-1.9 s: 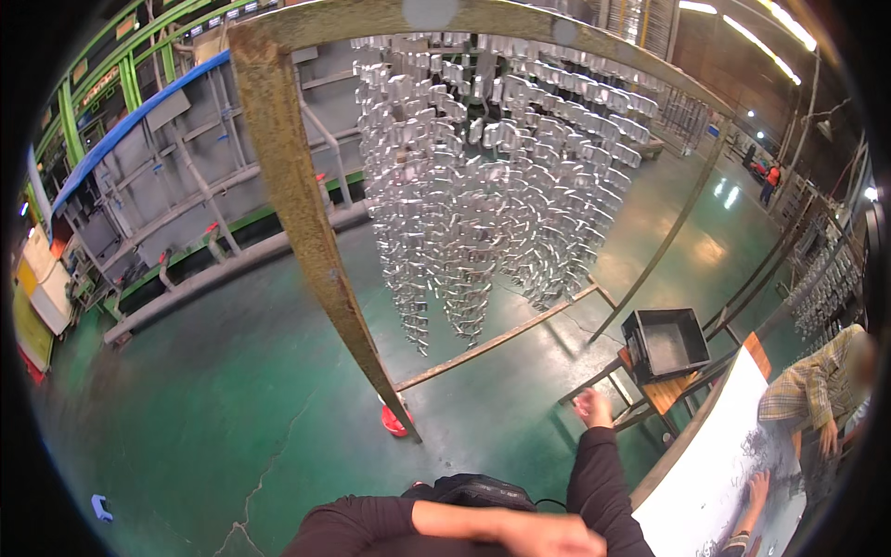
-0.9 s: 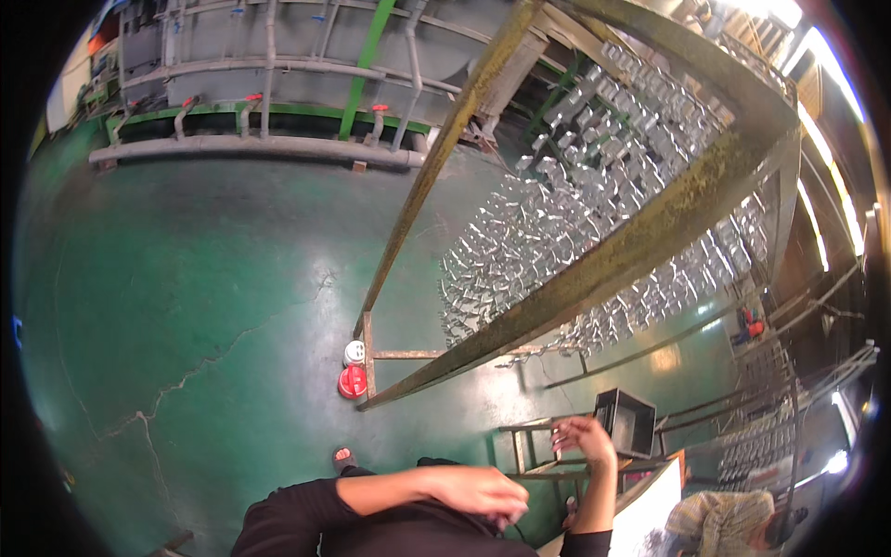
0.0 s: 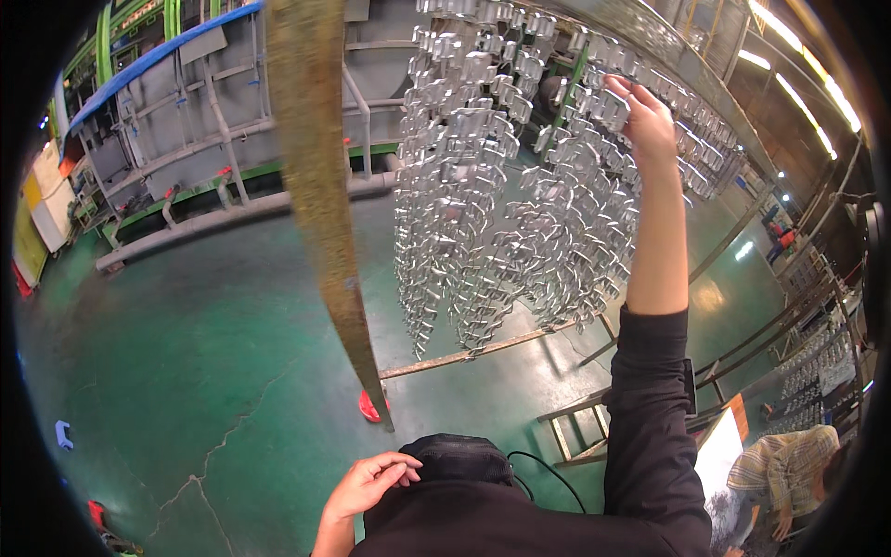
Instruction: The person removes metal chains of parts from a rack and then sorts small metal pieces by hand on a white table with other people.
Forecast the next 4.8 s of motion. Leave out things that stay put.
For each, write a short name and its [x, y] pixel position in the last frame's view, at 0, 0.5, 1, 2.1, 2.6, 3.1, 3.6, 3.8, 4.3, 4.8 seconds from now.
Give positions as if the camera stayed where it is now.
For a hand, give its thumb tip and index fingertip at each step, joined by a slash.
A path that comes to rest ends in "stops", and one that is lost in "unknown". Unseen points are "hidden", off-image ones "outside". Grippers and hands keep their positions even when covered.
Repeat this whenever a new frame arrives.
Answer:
chain of silver metal parts: hidden hidden hidden [463, 148] [476, 148] [518, 169] [517, 160] [514, 164] [496, 171] [546, 176]
left hand: [402, 467]/[416, 465] [448, 442]/[458, 436] [467, 445]/[471, 436] [459, 440]/[463, 435] [467, 433]/[470, 428] [467, 410]/[472, 405] [469, 422]/[474, 418] [471, 423]/[476, 419] [474, 426]/[478, 422] [488, 419]/[493, 415]
right hand: [612, 81]/[606, 79] [549, 34]/[546, 34] [541, 5]/[538, 9] [504, 4]/[505, 6] [508, 8]/[509, 9] [555, 28]/[549, 29] [572, 21]/[557, 21] [564, 9]/[550, 10] [534, 2]/[526, 3] [594, 44]/[580, 42]

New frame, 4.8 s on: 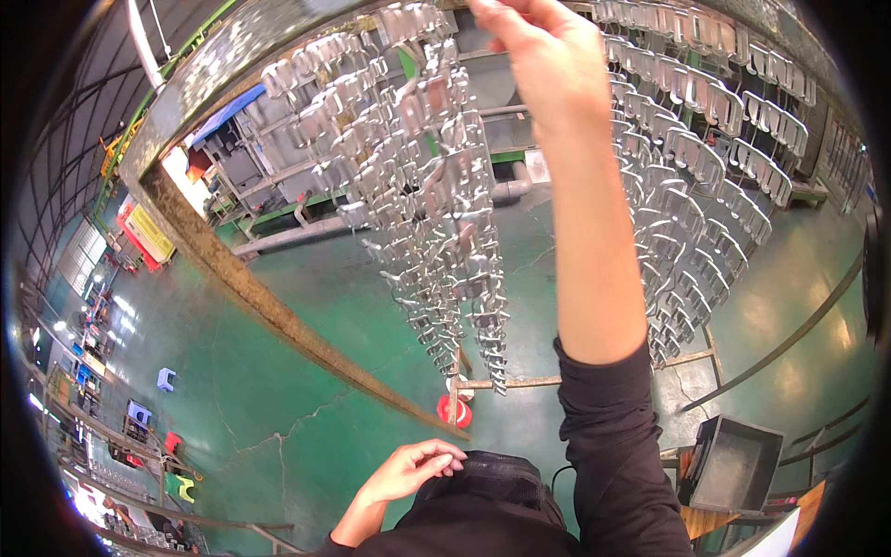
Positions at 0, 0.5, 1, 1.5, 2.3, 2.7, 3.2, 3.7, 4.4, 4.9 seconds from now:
chain of silver metal parts: [471, 202] [481, 196] [481, 208] [467, 210] [459, 230] [385, 233] [357, 233] [405, 225] [469, 233] [468, 226]
left hand: [447, 458]/[461, 456] [415, 458]/[430, 457] [405, 457]/[418, 456] [391, 419]/[403, 417] [385, 432]/[399, 429] [366, 433]/[377, 432] [345, 434]/[355, 432] [345, 435]/[357, 432] [339, 444]/[350, 442] [338, 445]/[348, 445]
right hand: [477, 4]/[474, 11] [464, 9]/outside outside outside [360, 59]/[367, 68] [285, 69]/[289, 83] [229, 48]/[263, 44] [281, 42]/[297, 40] outside [329, 14]/[334, 8]

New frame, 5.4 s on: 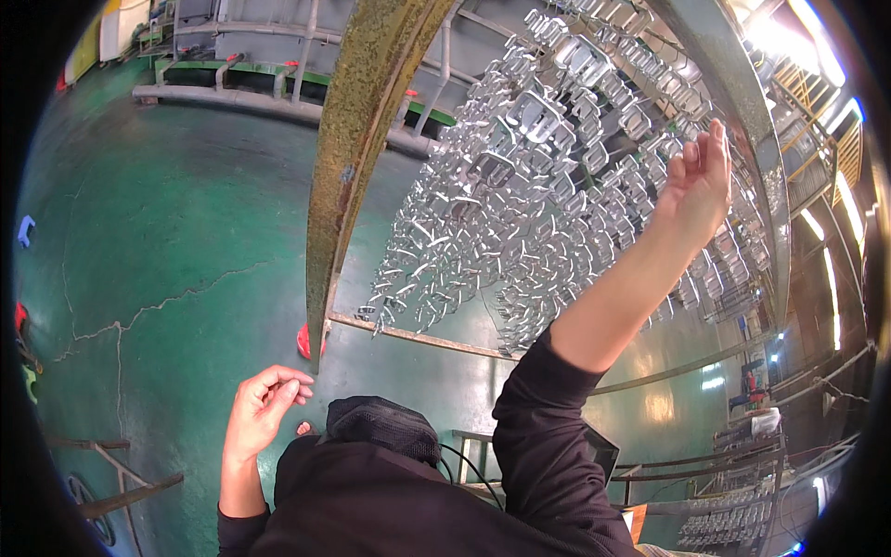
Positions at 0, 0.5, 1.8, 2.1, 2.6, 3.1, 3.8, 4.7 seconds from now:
chain of silver metal parts: hidden hidden [634, 221] [643, 243] [606, 237] [547, 199] [467, 174] [601, 192]
right hand: [721, 135]/[714, 131] [720, 114]/[715, 107] [740, 124]/[726, 111] [718, 142]/[701, 143] [695, 106]/[675, 104] [667, 39]/[637, 39] outside [710, 98]/[689, 82]

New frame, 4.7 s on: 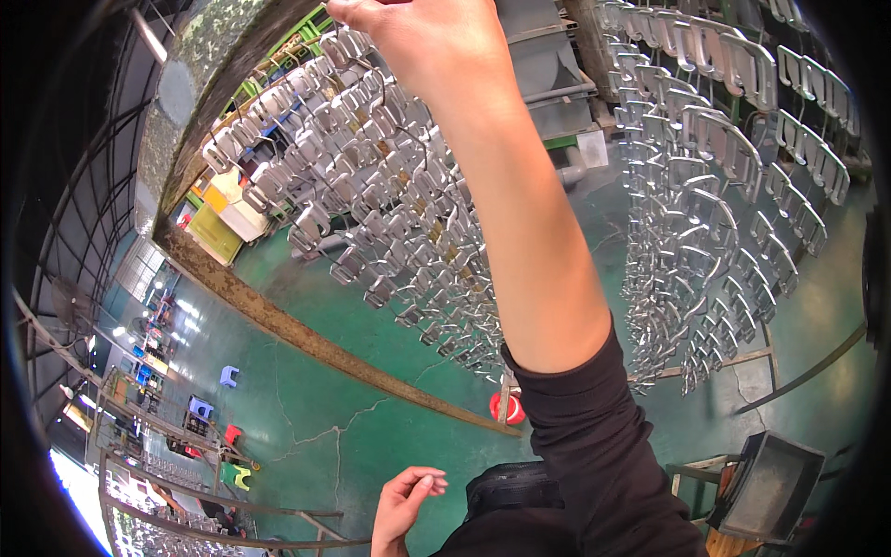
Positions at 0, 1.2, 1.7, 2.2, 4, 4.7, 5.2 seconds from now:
chain of silver metal parts: [425, 223] [453, 196] [485, 192] [474, 168] [474, 213] [480, 194] [475, 186]
right hand: outside/[367, 4] outside/[392, 7] [449, 9]/[454, 12] outside/[458, 1] [423, 1]/[428, 1] outside/[434, 1] outside

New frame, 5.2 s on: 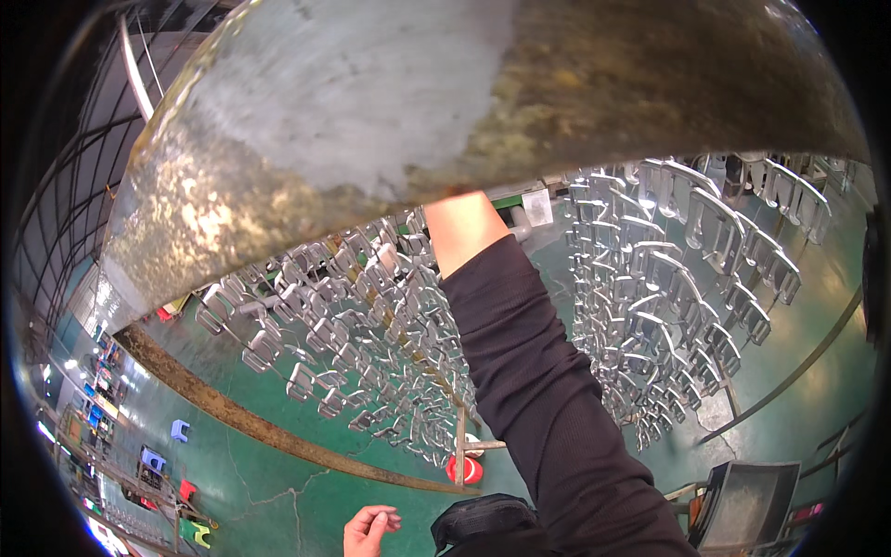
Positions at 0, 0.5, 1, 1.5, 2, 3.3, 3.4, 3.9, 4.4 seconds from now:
chain of silver metal parts: [420, 278] [414, 281] [397, 275] [383, 283] [380, 289] [382, 286] [383, 286] [391, 299] [397, 296]
left hand: [384, 515]/[392, 511] [385, 519]/[392, 514] [385, 521]/[392, 514] [387, 526]/[394, 520] [392, 528]/[399, 522] [398, 534]/[407, 528] stops
right hand: [385, 75]/[391, 76] [369, 80]/[377, 79] [366, 84]/[373, 84] [359, 85]/[366, 85] [341, 93]/[351, 96] [342, 95]/[349, 96] [340, 93]/[347, 92] [312, 103]/[321, 100] [329, 96]/[339, 97]

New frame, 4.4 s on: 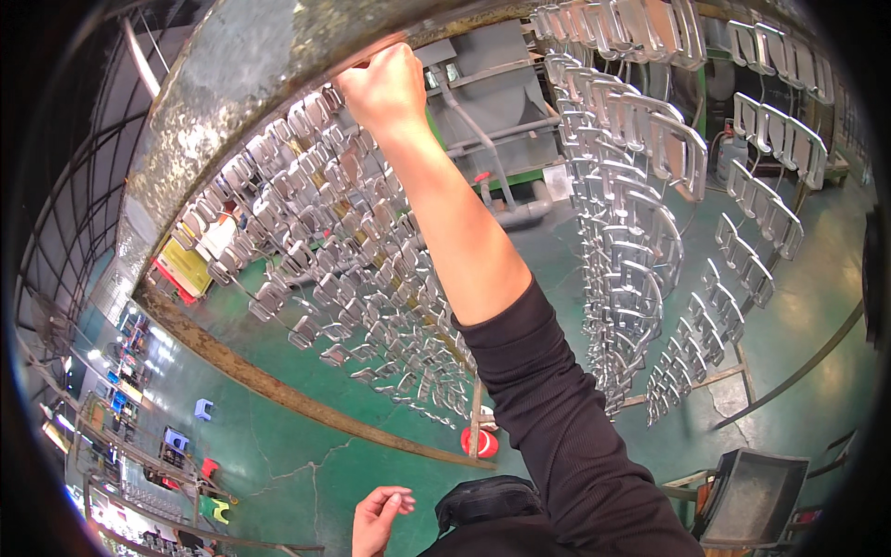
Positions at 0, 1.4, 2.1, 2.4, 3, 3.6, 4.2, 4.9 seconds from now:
chain of silver metal parts: [404, 258] [435, 261] [448, 269] stops
chain of silver metal parts: [745, 260] [745, 260] [745, 260] [745, 260] [745, 260] [728, 233] [723, 253] [735, 238]

